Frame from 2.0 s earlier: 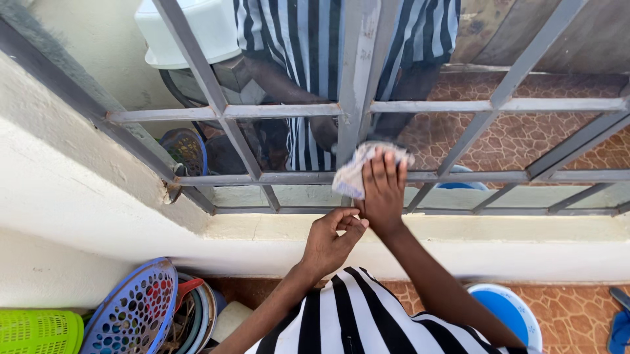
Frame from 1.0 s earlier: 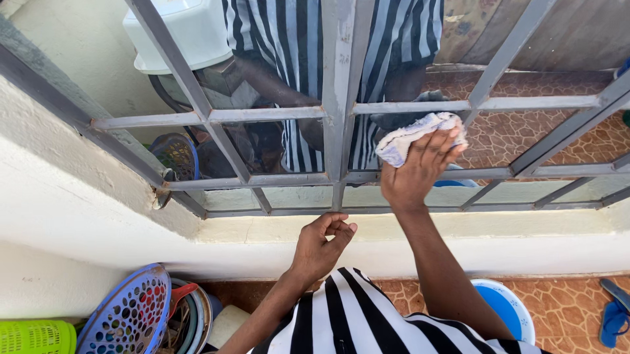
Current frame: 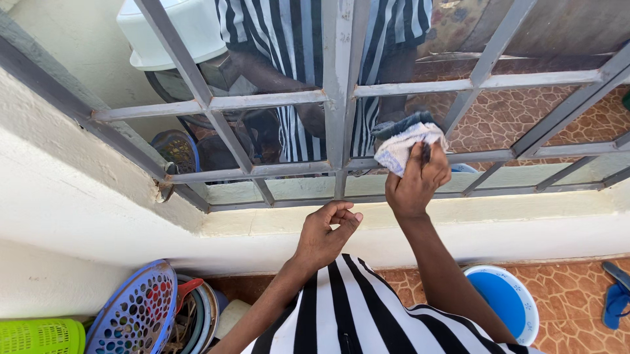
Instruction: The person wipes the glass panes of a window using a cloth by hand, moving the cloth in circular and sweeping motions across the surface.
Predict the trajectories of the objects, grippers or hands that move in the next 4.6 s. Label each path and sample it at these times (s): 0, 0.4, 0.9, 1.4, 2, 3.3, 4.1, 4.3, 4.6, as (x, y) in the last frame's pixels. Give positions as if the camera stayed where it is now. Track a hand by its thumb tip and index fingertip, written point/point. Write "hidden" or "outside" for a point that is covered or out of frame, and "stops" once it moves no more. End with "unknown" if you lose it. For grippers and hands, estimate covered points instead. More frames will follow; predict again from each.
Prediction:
white and purple cloth: (409, 147) (371, 170) (393, 169) (398, 163) (359, 165) (424, 125) (429, 151) (466, 143) (457, 139)
left hand: (359, 219)/(352, 207) (356, 222)/(348, 210) (348, 219)/(340, 209) (349, 219)/(341, 209) (352, 218)/(346, 209) (349, 228)/(340, 215) (353, 223)/(344, 211) (358, 221)/(348, 210) (380, 214)/(370, 201)
right hand: (397, 166)/(421, 144) (364, 187)/(364, 167) (380, 184)/(391, 164) (386, 181)/(398, 160) (356, 179)/(354, 157) (390, 139)/(427, 115) (418, 154)/(454, 132) (459, 153)/(491, 134) (432, 151)/(459, 129)

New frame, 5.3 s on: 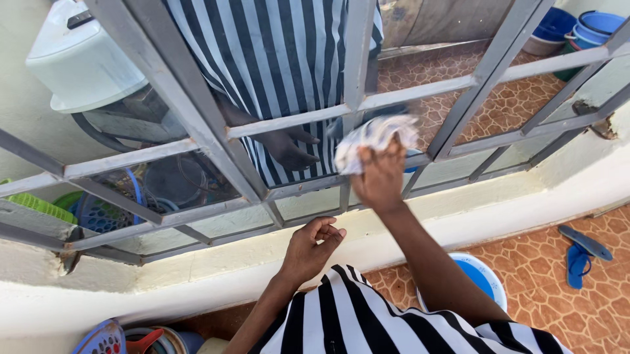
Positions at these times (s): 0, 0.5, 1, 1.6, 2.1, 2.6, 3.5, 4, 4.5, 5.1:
white and purple cloth: (375, 141) (405, 116) (425, 141) (369, 178) (390, 172) (410, 162) (364, 121) (497, 23) (408, 4) (409, 7)
left hand: (343, 234)/(335, 221) (353, 233)/(342, 223) (333, 243)/(324, 232) (308, 269)/(301, 254) (298, 289)/(295, 271) (323, 257)/(317, 243) (341, 242)/(332, 231) (343, 242)/(336, 232) (333, 243)/(328, 234) (335, 245)/(331, 238)
right hand: (355, 166)/(365, 145) (371, 146)/(389, 123) (392, 165)/(412, 145) (351, 195)/(367, 175) (365, 185)/(380, 170) (386, 171)/(407, 156) (353, 145)/(364, 111) (420, 61)/(461, 21) (371, 49)/outside (367, 52)/outside

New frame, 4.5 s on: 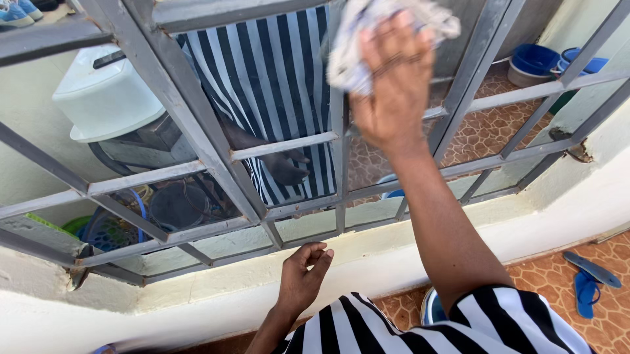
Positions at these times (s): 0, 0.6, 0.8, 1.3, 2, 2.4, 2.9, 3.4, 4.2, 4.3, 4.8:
white and purple cloth: (387, 37) (387, 40) (445, 31) (397, 41) (363, 57) (360, 72) (417, 114) (386, 120) (423, 77) (422, 113) (450, 65)
left hand: (330, 254)/(325, 247) (331, 257)/(328, 250) (333, 258)/(328, 250) (330, 259)/(325, 252) (333, 266)/(328, 257) (327, 266)/(321, 259) (322, 267)/(318, 260) (326, 266)/(322, 259) (322, 270)/(316, 264) (321, 270)/(314, 264) (313, 267)/(309, 263)
right hand: (357, 75)/(373, 30) (353, 77)/(374, 27) (394, 53)/(442, 13) (363, 80)/(389, 26) (334, 100)/(350, 50) (336, 117)/(346, 72) (382, 138)/(402, 109) (365, 143)/(382, 110) (385, 110)/(424, 73) (392, 126)/(429, 91) (405, 91)/(450, 49)

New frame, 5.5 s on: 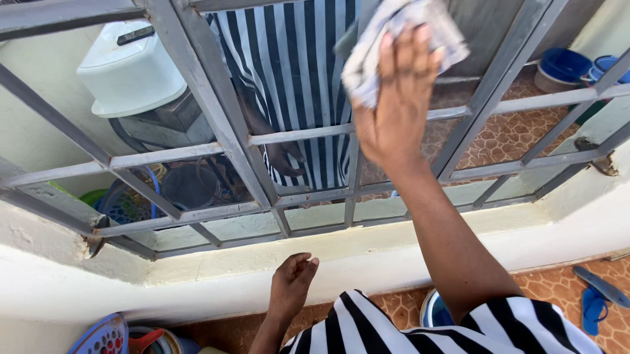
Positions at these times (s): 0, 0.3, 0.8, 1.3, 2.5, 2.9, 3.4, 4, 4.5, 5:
white and purple cloth: (402, 47) (430, 26) (379, 84) (377, 106) (375, 47) (380, 43) (361, 62) (294, 140) (288, 116) (280, 73)
left hand: (315, 259)/(310, 256) (312, 262)/(306, 258) (310, 261)/(306, 255) (320, 261)/(317, 253) (315, 276)/(311, 270) (310, 272)/(304, 267) (310, 270)/(306, 266) (302, 270)/(294, 260) (257, 190)/(239, 167) (329, 132)/(286, 64)
right hand: (375, 85)/(416, 40) (402, 52)/(464, 13) (347, 121)/(368, 82) (352, 144)/(363, 107) (351, 83)/(363, 40) (355, 80)/(370, 34) (320, 104)/(341, 61) (275, 171)/(262, 137) (268, 156)/(261, 112) (257, 146)/(264, 90)

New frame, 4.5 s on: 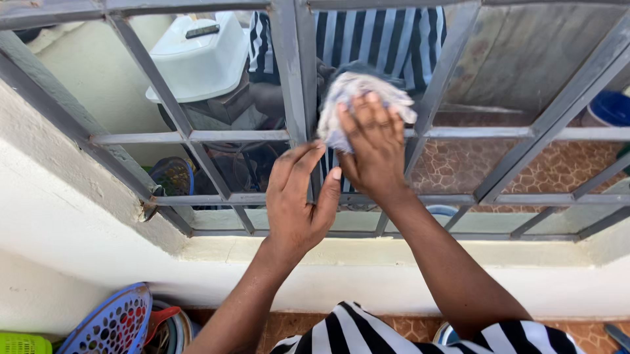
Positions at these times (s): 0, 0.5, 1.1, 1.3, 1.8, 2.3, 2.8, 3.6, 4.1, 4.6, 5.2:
white and purple cloth: (363, 108) (369, 66) (379, 59) (409, 72) (382, 105) (395, 94) (387, 90) (429, 38) (444, 36) (352, 89) (333, 116)
left hand: (334, 168)/(321, 145) (407, 125)/(379, 58) (405, 69)/(366, 20) (429, 94)/(423, 44) (403, 117)/(411, 98) (430, 123)/(416, 75) (426, 119)/(424, 78) (459, 71)/(445, 19) (479, 71)/(476, 15) (378, 107)/(362, 67) (355, 136)/(346, 104)
right hand: (336, 143)/(340, 101) (329, 132)/(347, 81) (436, 114)/(459, 91) (439, 106)/(472, 75) (423, 120)/(463, 87) (424, 123)/(462, 87) (430, 124)/(459, 91) (428, 129)/(459, 96) (426, 127)/(460, 95) (425, 131)/(454, 99) (421, 132)/(453, 100)

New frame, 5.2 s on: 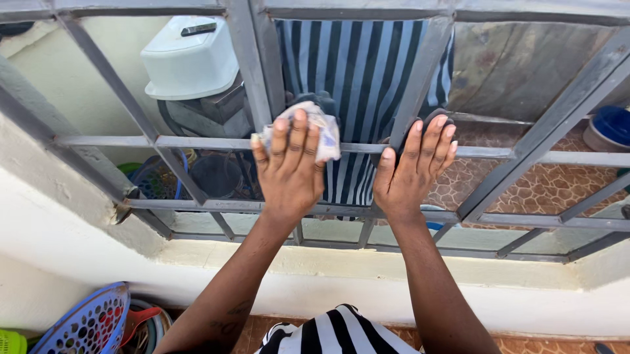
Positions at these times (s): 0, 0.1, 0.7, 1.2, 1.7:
white and purple cloth: (299, 133) (298, 128) (315, 146) (318, 153) (320, 124)
left hand: (322, 154)/(312, 122) (319, 148)/(309, 117) (327, 163)/(337, 139) (336, 169)/(343, 147) (343, 148)/(335, 116)
right hand: (388, 151)/(421, 121) (375, 153)/(420, 122) (378, 167)/(417, 128) (377, 170)/(414, 132) (376, 170)/(413, 134)

